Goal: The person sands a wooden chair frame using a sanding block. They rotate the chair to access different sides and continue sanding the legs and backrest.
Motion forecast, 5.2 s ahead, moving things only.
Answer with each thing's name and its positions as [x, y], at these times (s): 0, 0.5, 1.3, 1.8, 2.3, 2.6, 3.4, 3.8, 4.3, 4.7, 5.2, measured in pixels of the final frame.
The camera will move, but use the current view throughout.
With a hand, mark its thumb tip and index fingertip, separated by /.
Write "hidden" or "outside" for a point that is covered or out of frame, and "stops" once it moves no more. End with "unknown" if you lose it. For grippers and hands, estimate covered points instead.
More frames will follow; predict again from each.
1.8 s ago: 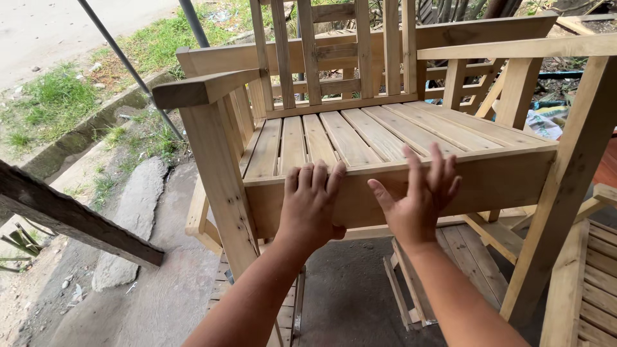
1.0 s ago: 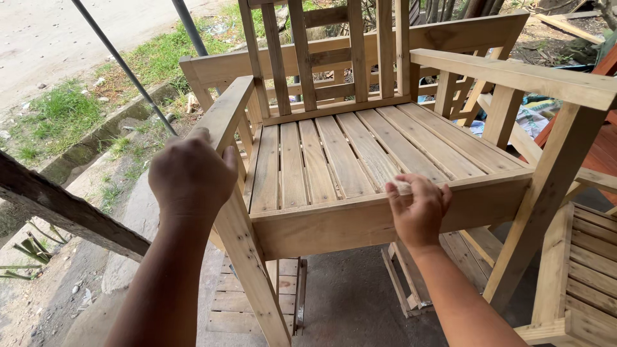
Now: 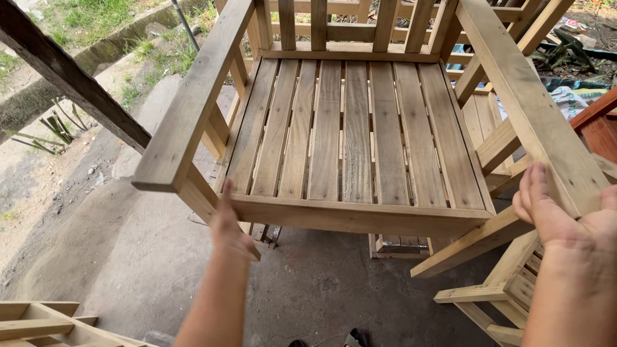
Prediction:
wooden slatted armchair: [352, 133] [352, 133] [343, 102] [347, 94] [350, 86] [362, 87] [375, 50] [356, 42] [353, 35] [382, 52] [382, 51]
left hand: [233, 178]/[224, 208] [284, 189]/[288, 193] [282, 153]/[286, 161] [293, 155]/[294, 171] [224, 146]/[220, 132] [248, 144]/[242, 139] [300, 76]/[294, 78] [265, 68]/[280, 76] [263, 59]/[263, 47] [286, 51]/[286, 43] [291, 67]/[288, 58]
right hand: [608, 180]/[538, 185] [456, 210]/[456, 230] [389, 163]/[383, 179] [361, 157]/[356, 168] [367, 148]/[361, 162] [402, 144]/[383, 158] [284, 188]/[310, 170] [274, 110]/[303, 76] [316, 136]/[355, 112] [335, 159]/[356, 150] [351, 159]/[382, 162]

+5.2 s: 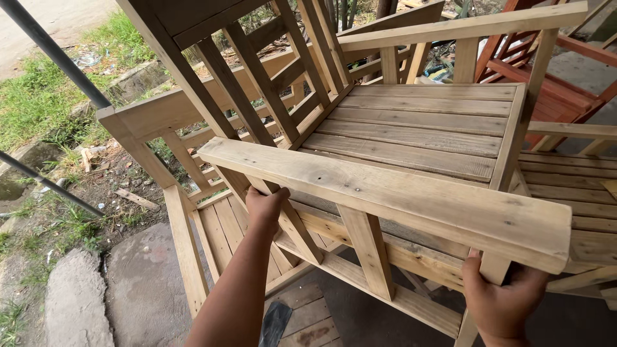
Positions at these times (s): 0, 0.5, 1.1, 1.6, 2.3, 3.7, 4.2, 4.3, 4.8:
wooden slatted armchair: [410, 140] [412, 147] [424, 143] [427, 144] [379, 156] [351, 151] [349, 134] [352, 132] [354, 126]
left hand: [290, 188]/[275, 180] [285, 189]/[269, 178] [300, 191]/[283, 188] [313, 181]/[296, 170] [328, 190]/[305, 174] [385, 143]/[346, 140] [314, 207]/[263, 200] [298, 224]/[211, 231] [285, 222]/[282, 233]
right hand: [478, 255]/[513, 242] [437, 290]/[477, 287] [366, 236]/[396, 224] [392, 221]/[416, 206] [429, 219]/[454, 203] [449, 131]/[456, 106] [442, 92]/[455, 72] [441, 85]/[465, 65] [376, 216]/[374, 217]

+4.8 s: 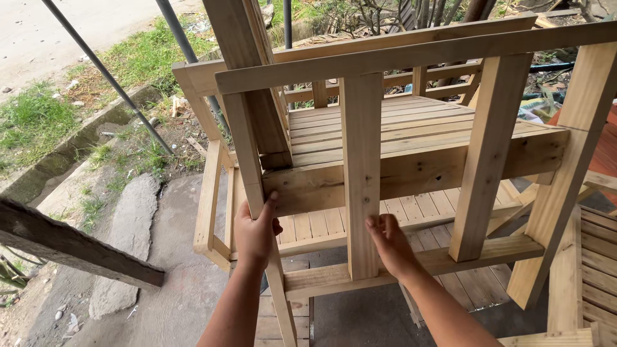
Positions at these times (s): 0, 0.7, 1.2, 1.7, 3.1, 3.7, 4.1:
wooden slatted armchair: [395, 135] [377, 134] [370, 130] [357, 138] [357, 143] stops
dark sandpaper piece with tan backing: [263, 282] [263, 282] [263, 282] [263, 282] [265, 286] [253, 235] [235, 174]
left hand: [273, 195]/[271, 205] [247, 203]/[245, 209] [233, 181]/[232, 183] [210, 228]/[221, 230] [258, 296]/[256, 288] [247, 281]/[242, 268] [250, 177]/[223, 153]
right hand: [368, 222]/[371, 224] [337, 216]/[338, 215] [323, 198]/[323, 200] [322, 262]/[339, 231] [284, 293]/[281, 266] [337, 315]/[337, 299] [358, 300]/[352, 304]

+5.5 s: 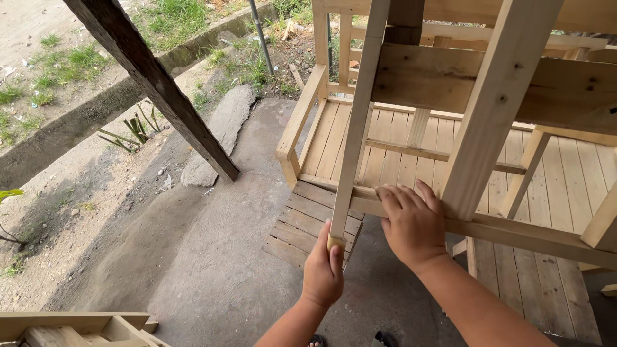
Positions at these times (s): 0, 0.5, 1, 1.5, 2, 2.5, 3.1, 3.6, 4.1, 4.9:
dark sandpaper piece with tan backing: [335, 245] [339, 246] [331, 295] [331, 304] [335, 286] [336, 266] [335, 258] [342, 255] [352, 193] [351, 190]
left hand: [335, 244]/[326, 218] [335, 216]/[347, 196] [350, 218]/[375, 234] [354, 219]/[379, 232] [355, 212]/[378, 228] [354, 198]/[373, 214] [353, 189]/[366, 199] [341, 182]/[361, 198] [372, 192]/[349, 177] [362, 201]/[372, 179]
right hand: [384, 217]/[379, 189] [383, 214]/[389, 199] [393, 216]/[400, 197] [398, 214]/[407, 196] [396, 217]/[404, 198] [389, 213]/[397, 197] [385, 211]/[393, 195] [384, 208]/[390, 195] [382, 208]/[388, 198] [372, 211]/[371, 194]

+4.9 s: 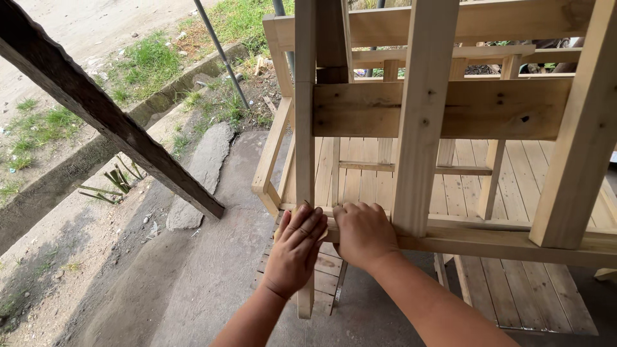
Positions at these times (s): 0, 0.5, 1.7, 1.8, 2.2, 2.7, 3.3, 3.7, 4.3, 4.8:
dark sandpaper piece with tan backing: [307, 222] [313, 228] [343, 201] [336, 225] [326, 178] [313, 204] [279, 178] [298, 185] [280, 169] [278, 181]
left hand: [324, 229]/[331, 207] [315, 234]/[322, 211] [339, 189]/[363, 196] [335, 209]/[357, 207] [330, 181]/[339, 151] [337, 218]/[340, 209] [307, 190]/[303, 188] [313, 189]/[307, 182] [312, 175]/[303, 179] [311, 183]/[301, 179]
right hand: [342, 235]/[338, 219] [338, 245]/[333, 214] [337, 184]/[359, 165] [340, 184]/[361, 159] [354, 181]/[359, 147] [382, 195]/[377, 185] [384, 185]/[388, 149] stops

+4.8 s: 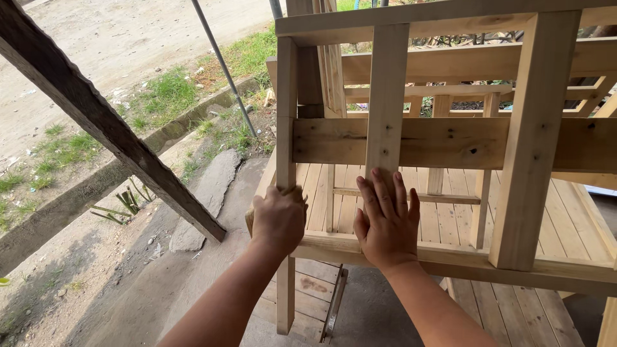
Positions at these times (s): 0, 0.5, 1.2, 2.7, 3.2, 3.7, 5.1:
dark sandpaper piece with tan backing: [270, 204] [269, 230] [284, 246] [347, 326] [318, 264] [317, 268] [311, 308]
left hand: [300, 208]/[292, 203] [303, 217]/[297, 216] [292, 265]/[296, 251] [267, 287]/[274, 277] [290, 273]/[310, 269] [291, 276]/[309, 265] [292, 275]/[313, 276]
right hand: [362, 209]/[363, 178] [360, 212]/[360, 180] [361, 208]/[362, 176] [354, 346]/[353, 325] [314, 265]/[305, 259] [312, 266]/[304, 260] [315, 295]/[309, 281]

